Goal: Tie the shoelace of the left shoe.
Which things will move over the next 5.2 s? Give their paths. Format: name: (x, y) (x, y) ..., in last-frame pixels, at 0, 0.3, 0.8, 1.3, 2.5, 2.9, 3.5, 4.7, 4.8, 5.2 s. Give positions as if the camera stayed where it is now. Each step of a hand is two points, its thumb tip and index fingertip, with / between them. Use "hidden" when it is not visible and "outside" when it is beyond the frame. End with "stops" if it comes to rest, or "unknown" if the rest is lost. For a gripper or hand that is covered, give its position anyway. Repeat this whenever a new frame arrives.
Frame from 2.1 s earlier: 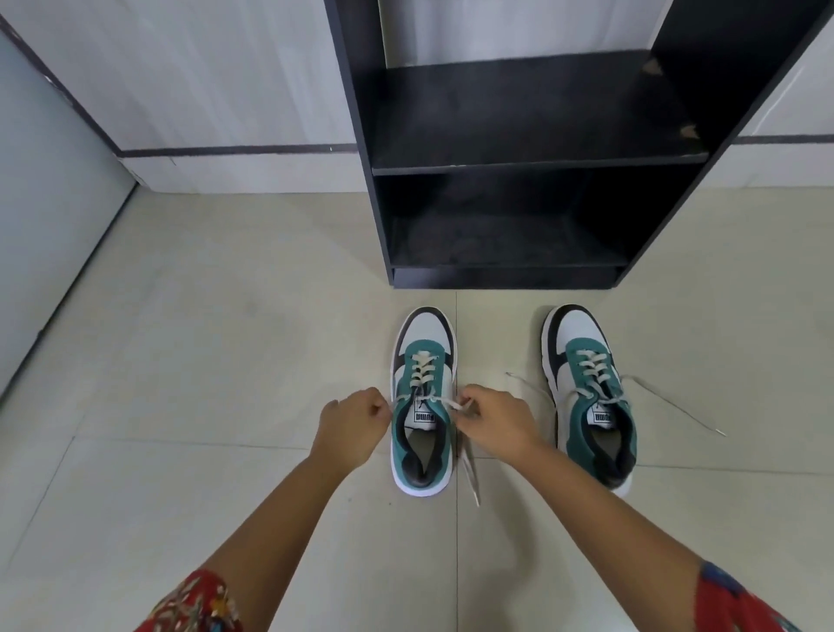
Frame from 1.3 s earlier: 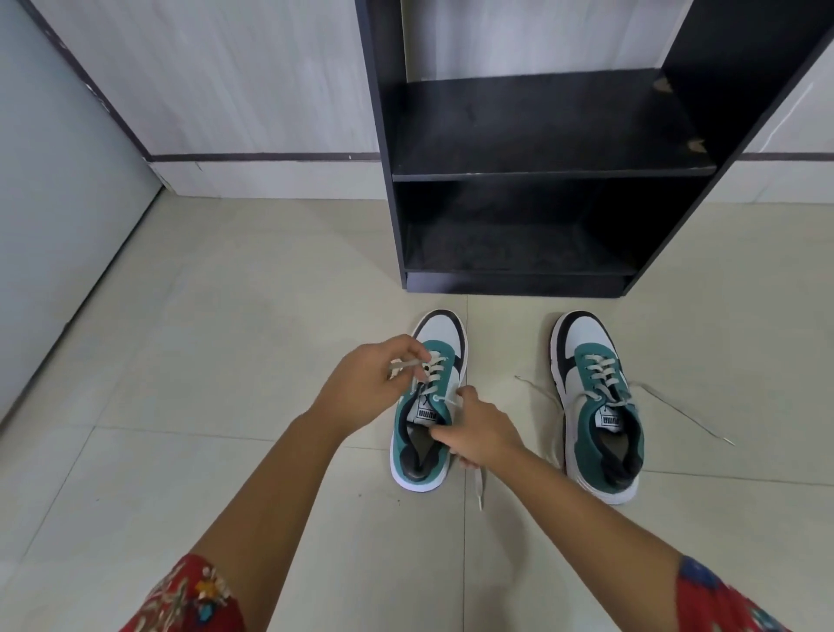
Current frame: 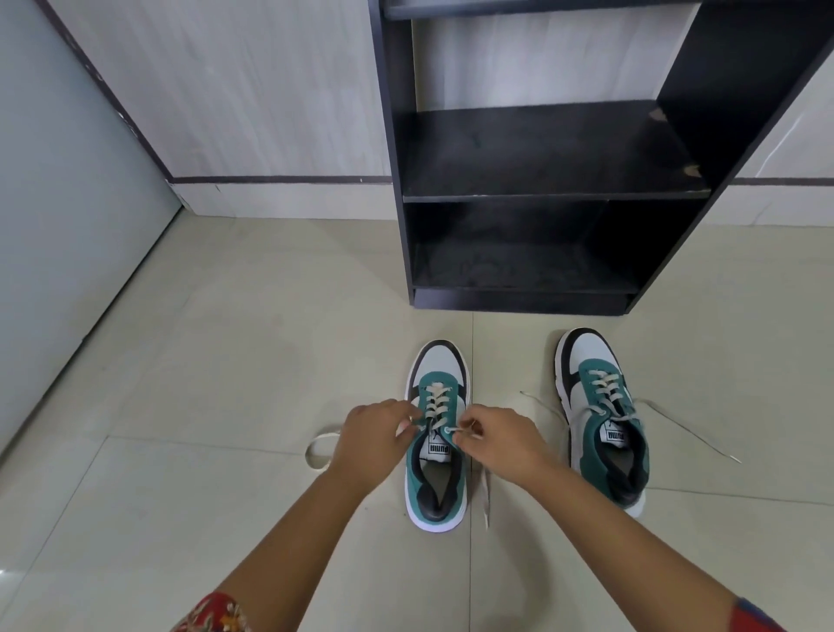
left hand: (416, 422)/(422, 411) (407, 415)/(409, 418) (395, 428)/(393, 435) (407, 422)/(403, 443) (429, 412)/(417, 428) (442, 406)/(449, 410) (430, 414)/(428, 426) (413, 436)/(424, 408) (419, 433)/(421, 414) (391, 438)/(387, 435)
right hand: (453, 430)/(460, 425) (471, 418)/(475, 428) (482, 427)/(497, 440) (474, 428)/(480, 448) (453, 411)/(465, 433) (441, 425)/(430, 432) (446, 446)/(435, 408) (450, 439)/(453, 422) (454, 434)/(456, 427) (512, 446)/(522, 456)

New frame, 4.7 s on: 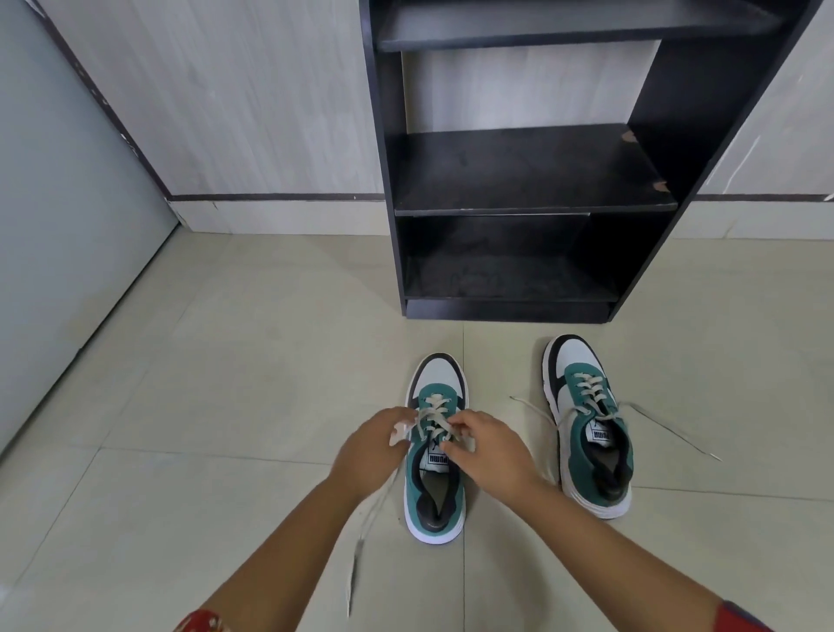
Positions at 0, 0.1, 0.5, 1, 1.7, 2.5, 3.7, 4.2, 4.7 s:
left hand: (407, 438)/(418, 411) (413, 435)/(415, 417) (386, 440)/(382, 438) (419, 429)/(420, 431) (407, 436)/(402, 452) (424, 412)/(450, 408) (427, 434)/(442, 417) (421, 428)/(419, 419) (434, 423)/(415, 421)
right hand: (443, 440)/(446, 424) (447, 435)/(448, 429) (503, 446)/(512, 454) (452, 441)/(464, 455) (468, 447)/(469, 463) (451, 418)/(451, 412) (435, 422)/(436, 427) (447, 409)/(436, 418) (433, 430)/(438, 434)

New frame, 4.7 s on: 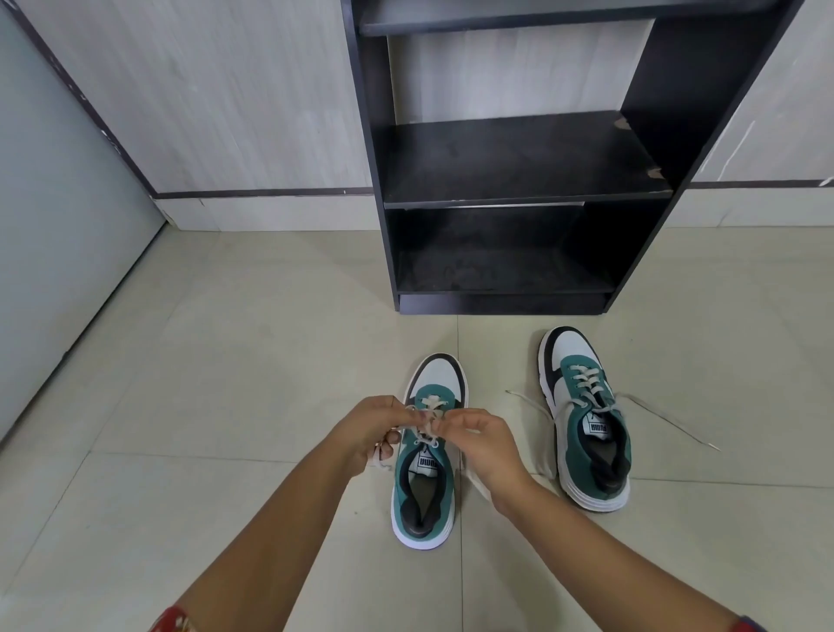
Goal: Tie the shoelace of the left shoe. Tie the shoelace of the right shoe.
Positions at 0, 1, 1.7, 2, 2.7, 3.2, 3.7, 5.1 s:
teal and white sneaker with laces: (427, 452) (429, 451) (428, 452) (404, 440) (373, 430) stops
teal and white sneaker with laces: (585, 417) (585, 417) (585, 417) (585, 417) (586, 415) (553, 447) (530, 462) (525, 466)
left hand: (429, 419)/(408, 418) (366, 416)/(367, 428) (433, 472)/(396, 426) (380, 436)/(381, 416) (470, 447)/(484, 421) (500, 452)/(493, 417) (481, 425)/(486, 425) (509, 446)/(509, 443)
right hand: (427, 426)/(433, 430) (483, 432)/(490, 443) (449, 489)/(460, 455) (466, 474)/(460, 465) (603, 432)/(602, 416) (592, 469)/(583, 469) (557, 483)/(555, 466) (552, 457)/(550, 461)

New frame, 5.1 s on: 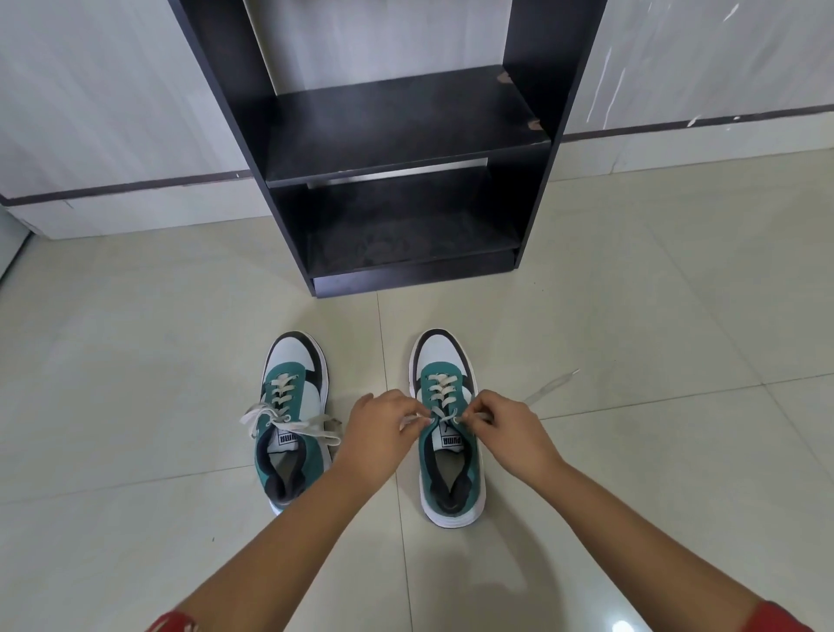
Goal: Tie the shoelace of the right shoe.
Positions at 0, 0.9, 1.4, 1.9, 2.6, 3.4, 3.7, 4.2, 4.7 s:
left hand: (427, 412)/(429, 408) (408, 422)/(399, 414) (441, 419)/(442, 420) (430, 413)/(435, 419) (437, 371)/(459, 368) (444, 424)/(456, 401) (443, 410)/(452, 386) (432, 404)/(439, 410) (424, 393)/(429, 403)
right hand: (468, 414)/(467, 418) (481, 411)/(488, 414) (464, 418)/(463, 422) (462, 414)/(463, 415) (430, 403)/(439, 428) (447, 396)/(434, 398) (455, 389)/(446, 401) (430, 439)/(436, 418) (500, 356)/(517, 389)

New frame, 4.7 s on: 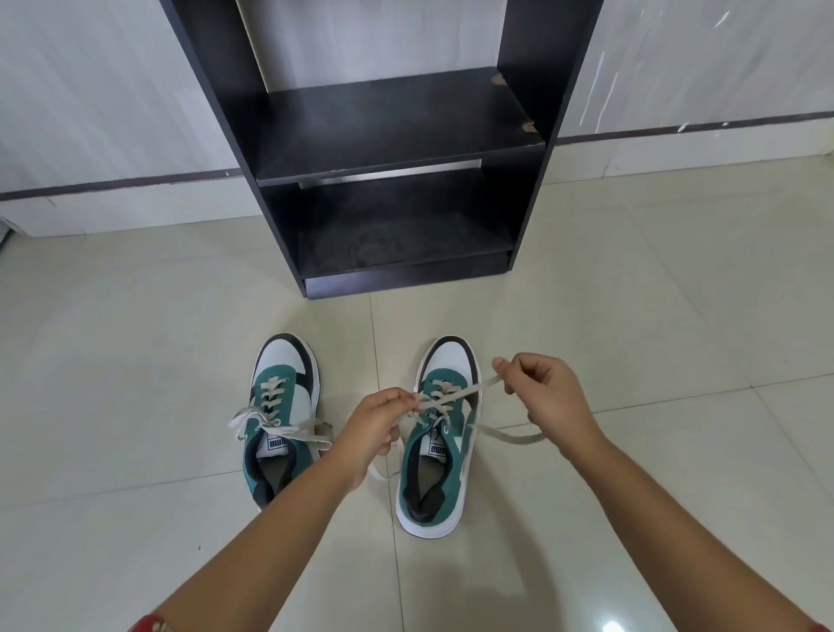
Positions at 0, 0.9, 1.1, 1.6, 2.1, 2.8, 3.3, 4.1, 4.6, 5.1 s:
left hand: (418, 397)/(422, 407) (393, 417)/(393, 427) (387, 424)/(381, 434) (412, 426)/(417, 424) (406, 429)/(405, 433) (425, 399)/(445, 402) (439, 413)/(443, 392) (437, 412)/(433, 407) (437, 421)/(425, 413) (439, 421)/(411, 413)
right hand: (495, 359)/(512, 393) (484, 421)/(476, 444) (487, 425)/(470, 438) (451, 442)/(458, 440) (461, 437)/(472, 444) (451, 401)/(429, 403) (445, 409)/(439, 408) (446, 397)/(444, 393) (449, 394)/(449, 403) (459, 385)/(458, 418)

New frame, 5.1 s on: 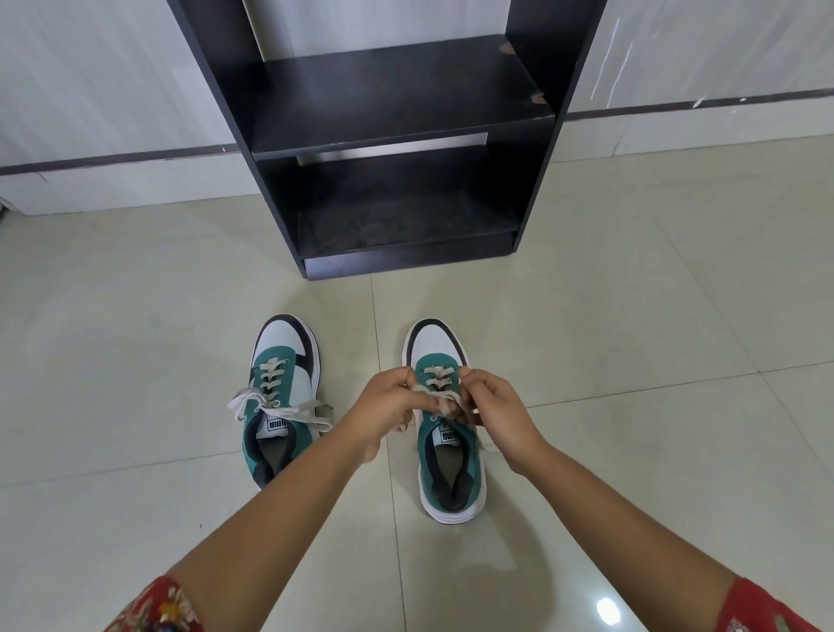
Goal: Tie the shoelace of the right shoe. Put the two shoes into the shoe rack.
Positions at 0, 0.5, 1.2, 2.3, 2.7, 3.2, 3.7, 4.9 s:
teal and white sneaker with laces: (279, 408) (279, 408) (279, 408) (279, 408) (278, 414) (330, 370) outside outside
teal and white sneaker with laces: (443, 421) (444, 421) (440, 422) (438, 423) (436, 421) (436, 366) outside outside
left hand: (441, 403)/(413, 395) (438, 403)/(419, 402) (394, 389)/(394, 410) (342, 456)/(301, 410) (306, 489)/(292, 449) (334, 455)/(324, 439) outside outside
right hand: (461, 368)/(460, 401) (449, 402)/(450, 409) (488, 408)/(497, 410) (428, 509)/(439, 457) (446, 503)/(452, 470) (442, 444)/(456, 426) (445, 36)/outside outside

